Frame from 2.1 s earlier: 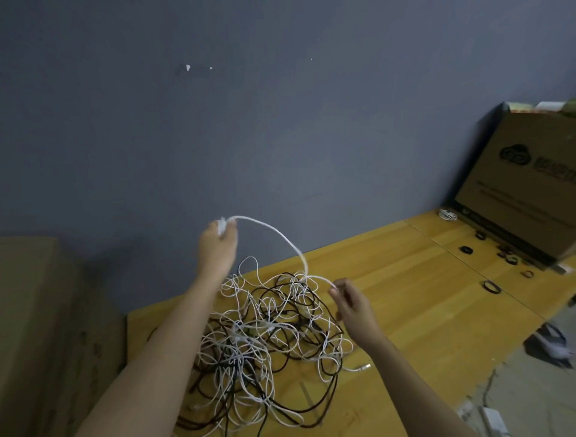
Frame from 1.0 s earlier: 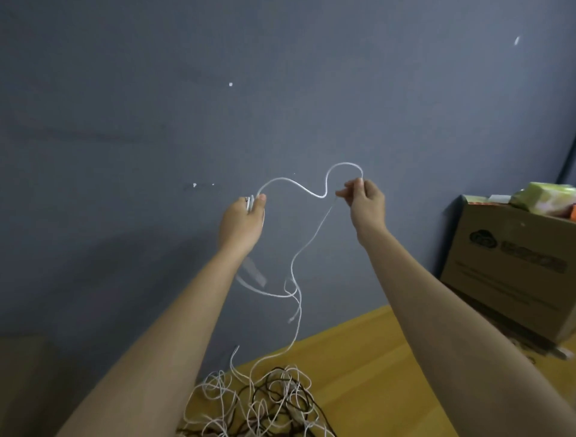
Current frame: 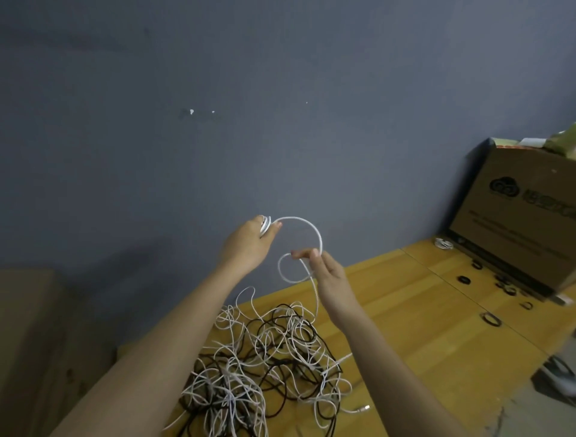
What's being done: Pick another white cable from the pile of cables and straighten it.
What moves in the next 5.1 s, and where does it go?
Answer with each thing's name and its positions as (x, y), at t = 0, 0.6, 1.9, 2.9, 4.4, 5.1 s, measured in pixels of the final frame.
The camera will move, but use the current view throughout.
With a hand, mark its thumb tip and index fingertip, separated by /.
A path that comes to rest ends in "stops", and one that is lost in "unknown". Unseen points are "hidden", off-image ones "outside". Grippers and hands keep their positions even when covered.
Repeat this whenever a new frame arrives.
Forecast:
white charging cable: (295, 225) (272, 239) (221, 236) (283, 239) (255, 250) (291, 303)
left hand: (277, 219)/(263, 236) (276, 235)/(275, 243) (248, 241)/(224, 243) (302, 235)/(277, 247) (275, 251)/(277, 251) (301, 302)/(291, 326)
right hand: (311, 251)/(292, 260) (278, 315)/(272, 304) (339, 329)/(345, 328) (300, 275)/(288, 287) (281, 336)/(279, 331) (314, 303)/(315, 313)

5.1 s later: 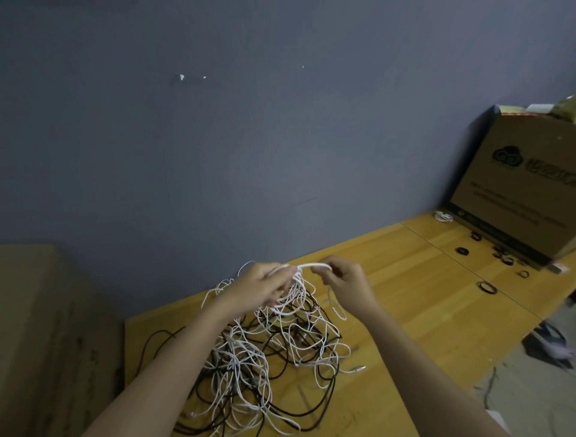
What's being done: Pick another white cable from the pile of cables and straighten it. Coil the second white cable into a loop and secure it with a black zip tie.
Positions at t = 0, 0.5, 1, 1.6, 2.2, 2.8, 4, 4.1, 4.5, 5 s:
white charging cable: (290, 268) (275, 234) (266, 283) (277, 254) (285, 298) (290, 299) (485, 296) (478, 289) (472, 249) (475, 235)
left hand: (299, 266)/(290, 290) (283, 227)/(289, 240) (294, 297)/(272, 292) (280, 244)/(286, 256) (292, 271)/(293, 309) (287, 264)/(275, 299) (481, 280)/(471, 288) (473, 273)/(464, 281) (468, 238)/(460, 245) (470, 225)/(462, 232)
right hand: (312, 269)/(314, 278) (275, 314)/(278, 309) (317, 283)/(315, 287) (279, 317)/(282, 311) (305, 272)/(303, 273) (296, 286)/(290, 302) (503, 293)/(493, 301) (504, 293)/(496, 295) (511, 261)/(504, 261) (502, 251)/(501, 253)

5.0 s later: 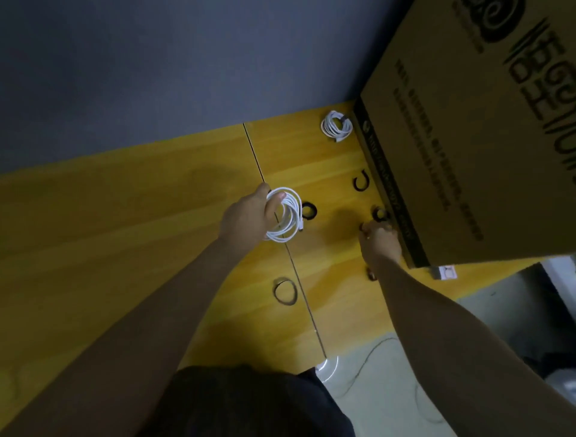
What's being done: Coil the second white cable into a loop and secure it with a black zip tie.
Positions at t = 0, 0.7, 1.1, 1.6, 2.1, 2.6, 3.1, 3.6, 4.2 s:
white charging cable: (284, 214) (288, 219) (291, 229) (280, 232) (259, 199) (266, 199) (269, 204) (260, 197) (265, 193)
black cable tie: (366, 227) (353, 216) (302, 194) (288, 201) (274, 153) (279, 111) (252, 139) (255, 151) (259, 166)
left hand: (280, 193)/(266, 201) (284, 198)/(268, 206) (294, 204)/(280, 199) (277, 191)/(285, 207) (256, 156)/(255, 155) (254, 150)/(267, 178) (246, 146)/(263, 166) (241, 144)/(247, 170) (248, 142)/(233, 161)
right hand: (364, 230)/(367, 229) (347, 215)/(345, 208) (308, 188)/(310, 171) (296, 211)/(272, 189) (288, 157)/(280, 152) (288, 100)/(273, 95) (252, 140)/(239, 130) (262, 129)/(260, 146) (255, 162)/(263, 154)

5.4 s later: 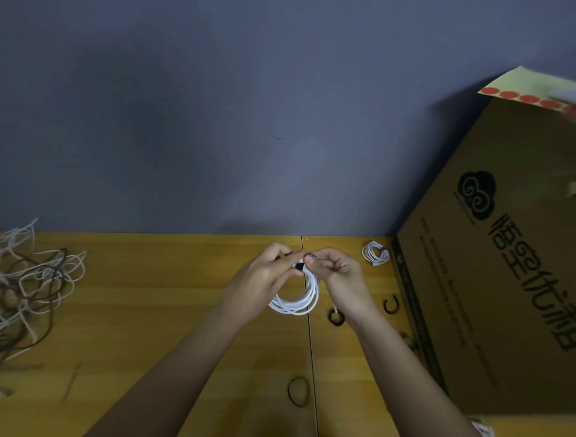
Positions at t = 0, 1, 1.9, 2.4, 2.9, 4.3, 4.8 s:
white charging cable: (296, 288) (298, 296) (302, 296) (296, 302) (301, 299) (352, 246) (353, 248)
black cable tie: (300, 266) (304, 271) (309, 269) (307, 273) (309, 271) (361, 238) (362, 242)
left hand: (301, 269)/(307, 248) (307, 274)/(305, 268) (309, 271)/(306, 273) (306, 273)/(306, 273) (306, 273)/(305, 254) (288, 264)/(287, 261) (267, 276)/(267, 275)
right hand: (306, 257)/(302, 259) (309, 262)/(304, 264) (311, 258)/(310, 260) (308, 256)/(307, 265) (311, 277)/(308, 276) (352, 242)/(360, 243) (335, 267)/(335, 263)

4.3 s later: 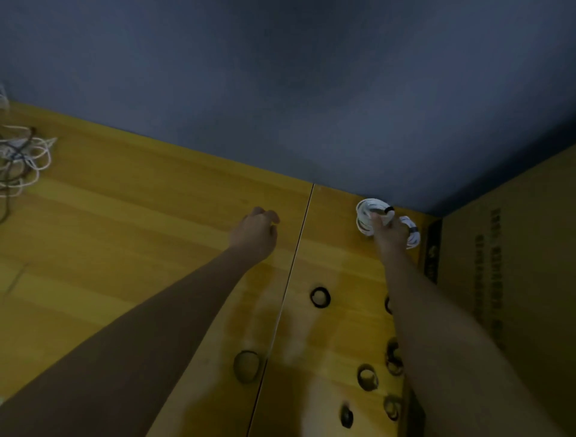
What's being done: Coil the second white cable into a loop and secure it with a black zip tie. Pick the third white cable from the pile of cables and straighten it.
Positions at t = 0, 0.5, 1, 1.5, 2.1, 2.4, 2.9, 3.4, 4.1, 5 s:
black cable tie: (389, 210) (387, 219) hidden hidden (387, 215) (378, 207) (365, 208) hidden hidden hidden
tangle of black and white cables: (18, 162) (18, 162) (18, 162) (18, 162) (18, 162) (18, 162) (18, 162) (18, 162) (18, 162) outside
left hand: (272, 222)/(276, 216) (238, 231)/(243, 229) (220, 240)/(229, 236) (266, 221)/(271, 220) (281, 219)/(285, 220) (277, 221)/(280, 224) (215, 223)/(222, 224) outside outside outside
right hand: (374, 212)/(387, 215) (337, 242)/(340, 234) (334, 260)/(333, 251) (372, 229)/(391, 213) (376, 252)/(373, 235) (369, 235)/(367, 223) (301, 230)/(306, 223) outside/(11, 215) outside outside

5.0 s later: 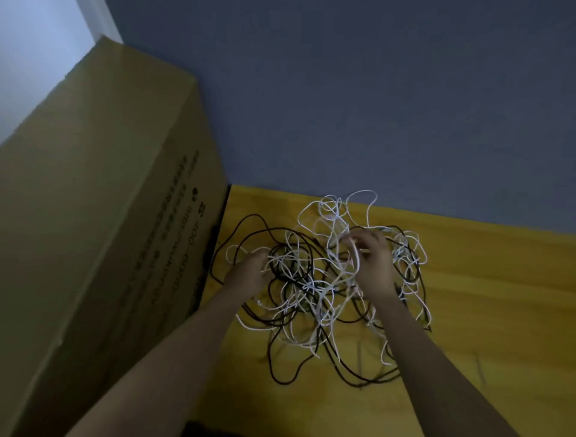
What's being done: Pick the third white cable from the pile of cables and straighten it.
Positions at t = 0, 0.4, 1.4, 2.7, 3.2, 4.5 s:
white cable: (349, 257) (389, 259) (465, 278) (567, 203) outside (544, 303)
tangle of black and white cables: (315, 284) (321, 285) (420, 324) stops
left hand: (275, 271)/(270, 252) (291, 239)/(296, 239) (402, 249)/(398, 255) (551, 174)/(536, 177) (574, 171)/outside (536, 278)/outside
right hand: (349, 242)/(343, 241) (393, 242)/(390, 239) (528, 286)/(521, 261) (575, 201)/(564, 196) outside (525, 285)/(525, 297)

